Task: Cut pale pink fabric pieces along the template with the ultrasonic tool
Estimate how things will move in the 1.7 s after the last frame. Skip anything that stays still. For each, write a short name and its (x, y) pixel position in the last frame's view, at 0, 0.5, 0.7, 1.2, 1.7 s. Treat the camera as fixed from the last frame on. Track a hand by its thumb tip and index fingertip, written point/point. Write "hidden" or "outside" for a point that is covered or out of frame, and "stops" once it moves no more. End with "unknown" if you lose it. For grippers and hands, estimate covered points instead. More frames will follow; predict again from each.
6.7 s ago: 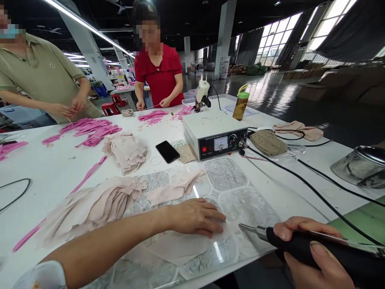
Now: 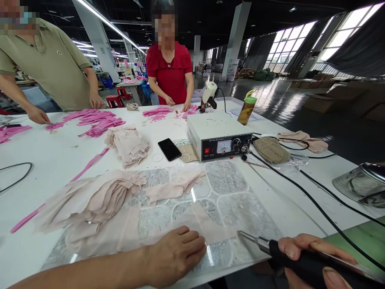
black handheld ultrasonic cutter: (307, 263) (289, 259) (283, 257) (283, 268) (279, 262)
pale pink fabric piece: (199, 225) (198, 238) (196, 241) stops
left hand: (199, 261)/(208, 253) (189, 256)/(197, 240) (188, 262)/(196, 245) (209, 229)/(209, 222) (206, 224)/(208, 225)

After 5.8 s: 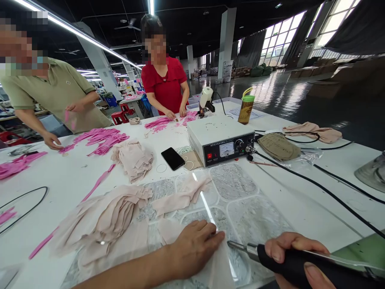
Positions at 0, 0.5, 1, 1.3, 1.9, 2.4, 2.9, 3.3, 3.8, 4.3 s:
black handheld ultrasonic cutter: (298, 266) (303, 258) (299, 256) (294, 262) (291, 261) (295, 272) (299, 272) (298, 275) (294, 275) (306, 281)
left hand: (214, 243)/(223, 236) (214, 242)/(225, 237) (213, 246)/(224, 243) (214, 248)/(224, 244) (214, 248)/(224, 243) (214, 245)/(224, 243) (213, 247)/(224, 245) (213, 251)/(223, 250) (214, 252)/(225, 251) (213, 244)/(221, 247)
right hand: (308, 258)/(298, 253) (299, 247)/(294, 242) (294, 242)/(290, 238) (308, 253)/(299, 250) (294, 247)/(291, 250) (306, 260)/(302, 259) (309, 261)/(309, 261) (311, 263)/(309, 262) (299, 261)/(296, 266) (318, 274)/(316, 268)

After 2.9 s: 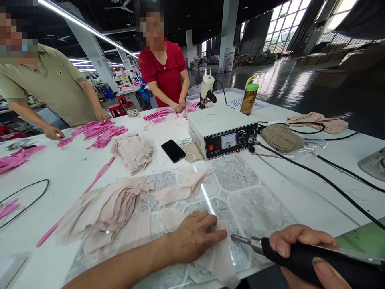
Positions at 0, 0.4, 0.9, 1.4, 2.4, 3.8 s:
black handheld ultrasonic cutter: (301, 258) (300, 261) (297, 262) (307, 267) (295, 276) (305, 274)
pale pink fabric piece: (212, 248) (211, 249) (211, 249) (211, 245) (210, 241) (208, 235)
left hand: (214, 235)/(225, 233) (214, 238)/(224, 238) (215, 239)/(225, 239) (214, 232)/(221, 234) (215, 258)/(221, 255) (204, 270)/(211, 267)
right hand: (312, 249)/(311, 248) (314, 250)/(311, 249) (303, 249)/(299, 253) (321, 260)/(318, 255) (318, 276)/(309, 266) (297, 262)/(292, 249)

